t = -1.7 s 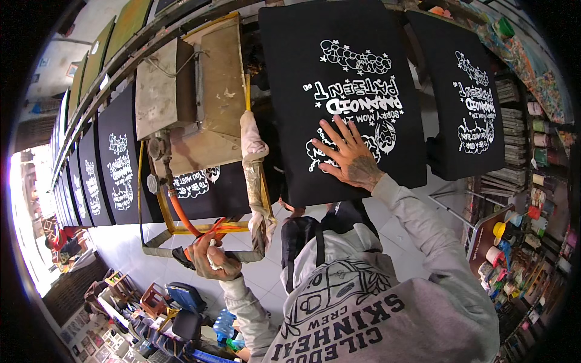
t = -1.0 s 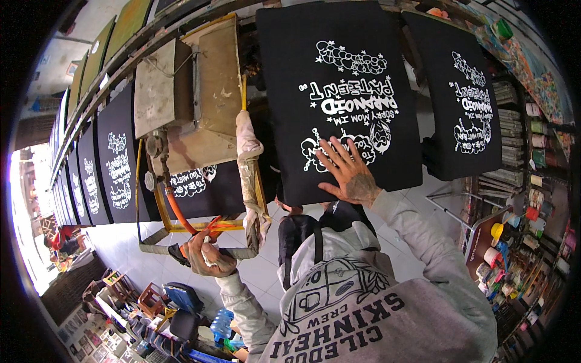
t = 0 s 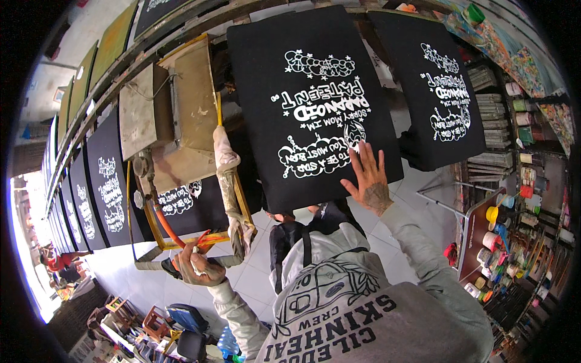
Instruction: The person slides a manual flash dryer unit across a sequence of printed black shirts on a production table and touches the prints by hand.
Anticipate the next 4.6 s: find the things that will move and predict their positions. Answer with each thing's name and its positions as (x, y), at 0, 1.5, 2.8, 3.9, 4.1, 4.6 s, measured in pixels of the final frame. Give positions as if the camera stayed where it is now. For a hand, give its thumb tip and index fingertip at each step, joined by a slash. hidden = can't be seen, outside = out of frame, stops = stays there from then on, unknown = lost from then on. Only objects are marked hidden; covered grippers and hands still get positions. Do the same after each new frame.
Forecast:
metal flash dryer with yellow frame: (174, 152) (173, 153) (166, 166) (288, 141) (290, 136) (297, 146)
small crumpled white cloth: (197, 270) (198, 271) (152, 290) (322, 274) (318, 277) (316, 277)
left hand: (192, 254)/(193, 242) (194, 255)/(195, 241) (152, 281)/(149, 273) (322, 270)/(322, 272) (319, 272)/(320, 274) (317, 272)/(318, 273)
right hand: (343, 180)/(353, 148) (323, 173)/(320, 143) (300, 186)/(298, 165) (230, 284)/(237, 237) (227, 291)/(230, 247) (240, 295)/(236, 259)

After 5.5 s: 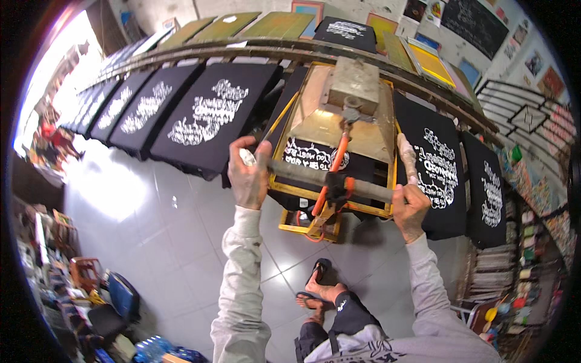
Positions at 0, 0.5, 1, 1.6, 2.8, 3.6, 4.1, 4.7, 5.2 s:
metal flash dryer with yellow frame: (343, 134) (341, 133) (329, 134) (323, 133) (327, 142) (351, 139) (355, 137) (355, 135) (352, 125)
small crumpled white cloth: (247, 157) (237, 160) (222, 151) (217, 158) (216, 180) (262, 205) (308, 216) (317, 229) (320, 213)
left hand: (260, 146)/(248, 144) (248, 153)/(248, 155) (230, 144)/(232, 148) (230, 163)/(224, 156) (228, 182)/(223, 179) (277, 199)/(270, 198) (320, 207)/(314, 212) (327, 219)/(321, 223) (329, 202)/(324, 205)
right hand: (399, 186)/(401, 196) (387, 195)/(393, 210) (360, 206)/(364, 222) (359, 215)/(363, 232) (375, 224)/(382, 235) (415, 195)/(420, 202) (435, 174)/(435, 180) (430, 163)/(431, 164) (427, 146)/(429, 150)

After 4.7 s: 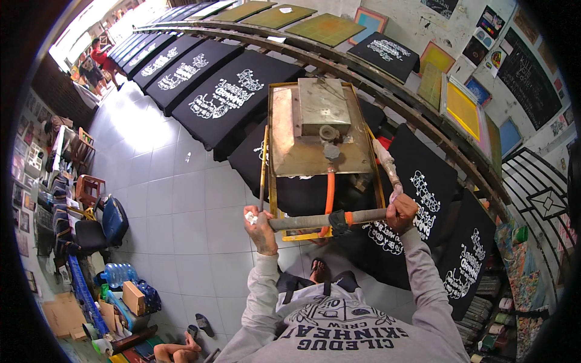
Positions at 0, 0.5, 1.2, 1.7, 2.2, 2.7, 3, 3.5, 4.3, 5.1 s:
metal flash dryer with yellow frame: (325, 152) (329, 142) (328, 140) (324, 138) (327, 135) (328, 130) (327, 128) (326, 129) (327, 137) (323, 143)
small crumpled white cloth: (251, 217) (260, 205) (269, 205) (268, 217) (264, 211) (259, 199) (255, 196) (250, 187) (249, 200) (258, 225)
left hand: (264, 213)/(257, 213) (271, 200)/(265, 200) (281, 199)/(274, 202) (279, 208)/(274, 210) (273, 204)/(269, 201) (268, 194)/(264, 190) (265, 189)/(261, 186) (260, 183)/(255, 179) (259, 195)/(255, 192) (268, 216)/(265, 214)
right hand: (391, 204)/(394, 205) (395, 186)/(399, 191) (399, 177)/(402, 181) (393, 172)/(398, 174) (389, 166)/(395, 168) (387, 162)/(393, 165) (384, 160)/(390, 165) (379, 159)/(386, 164) (379, 171)/(386, 177) (378, 172)/(387, 176)

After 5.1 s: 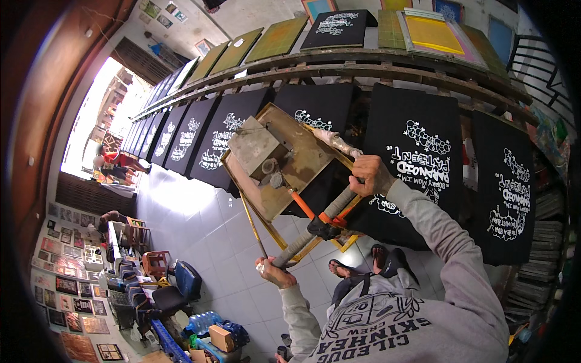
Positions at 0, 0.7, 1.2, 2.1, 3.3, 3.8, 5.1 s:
metal flash dryer with yellow frame: (281, 177) (278, 180) (272, 210) (261, 244) (266, 219) stops
small crumpled white cloth: (261, 268) (260, 269) (248, 294) (239, 310) (230, 311) (237, 312) (261, 344)
left hand: (267, 258)/(264, 257) (264, 264)/(265, 264) (252, 287)/(252, 285) (249, 303)/(244, 304) (231, 303)/(229, 300) (236, 306)/(238, 305) (259, 338)/(263, 337)
right hand: (351, 177)/(364, 176) (350, 182)/(362, 182) (343, 224)/(357, 225) (344, 263)/(357, 267) (325, 269)/(342, 268) (333, 259)/(350, 258) (350, 252)/(365, 250)

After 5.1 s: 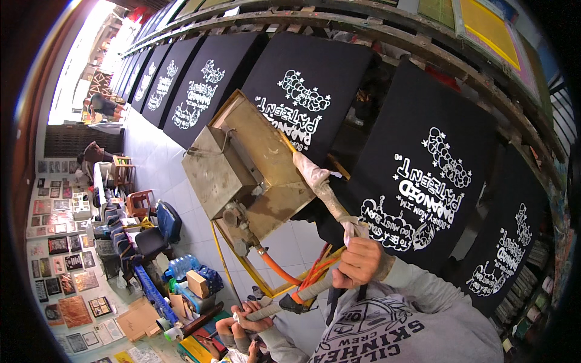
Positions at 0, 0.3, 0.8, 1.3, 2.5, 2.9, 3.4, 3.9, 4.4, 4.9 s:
metal flash dryer with yellow frame: (252, 191) (252, 183) (250, 185) (255, 164) (273, 143) (276, 138) (274, 137) (271, 168) (276, 223) (282, 177)
small crumpled white cloth: (236, 317) (236, 317) hidden hidden (211, 265) (209, 258) (210, 252) (212, 237) (213, 220) (207, 230)
left hand: (234, 311)/(237, 309) (238, 316)/(241, 312) (227, 324)/(231, 317) (226, 300)/(226, 299) (215, 262)/(214, 260) (214, 253)/(213, 252) (213, 244)/(214, 244) (212, 229)/(216, 231) (222, 216)/(225, 214) (214, 223)/(217, 222)
right hand: (336, 268)/(352, 268) (339, 268)/(355, 267) (339, 272)/(356, 270) (336, 264)/(354, 263) (340, 248)/(360, 251) (339, 241)/(360, 246) (336, 235)/(356, 242) (345, 216)/(359, 225) (362, 225)/(365, 213) (416, 225)/(436, 207)

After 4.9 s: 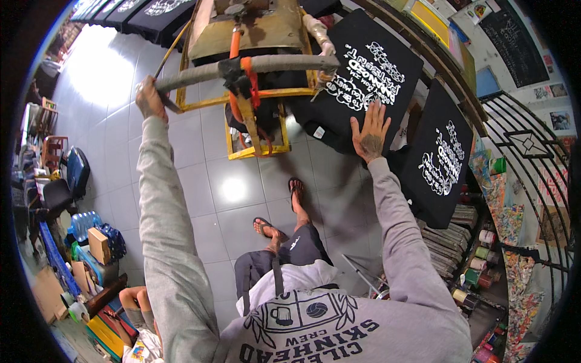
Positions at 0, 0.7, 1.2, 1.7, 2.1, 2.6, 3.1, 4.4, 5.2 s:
metal flash dryer with yellow frame: (243, 41) (244, 47) (239, 45) (233, 43) (231, 39) (222, 43) (193, 93) (186, 96) (187, 95)
small crumpled white cloth: (140, 86) (133, 113) (141, 134) (151, 166) (167, 198) (166, 220) hidden hidden hidden
left hand: (152, 77)/(154, 81) (142, 101)/(144, 103) (148, 119)/(150, 121) (156, 152)/(158, 155) (172, 181)/(171, 185) (169, 208)/(168, 204) (173, 223)/(173, 225) (168, 220)/(170, 222) (167, 228)/(175, 224)
right hand: (354, 119)/(373, 104) (354, 121)/(368, 111) (332, 57)/(328, 55) (332, 67)/(326, 57) (330, 62)/(323, 52) (335, 62)/(325, 54) (284, 36)/(283, 21) (269, 41)/(267, 24) (265, 42)/(261, 20)

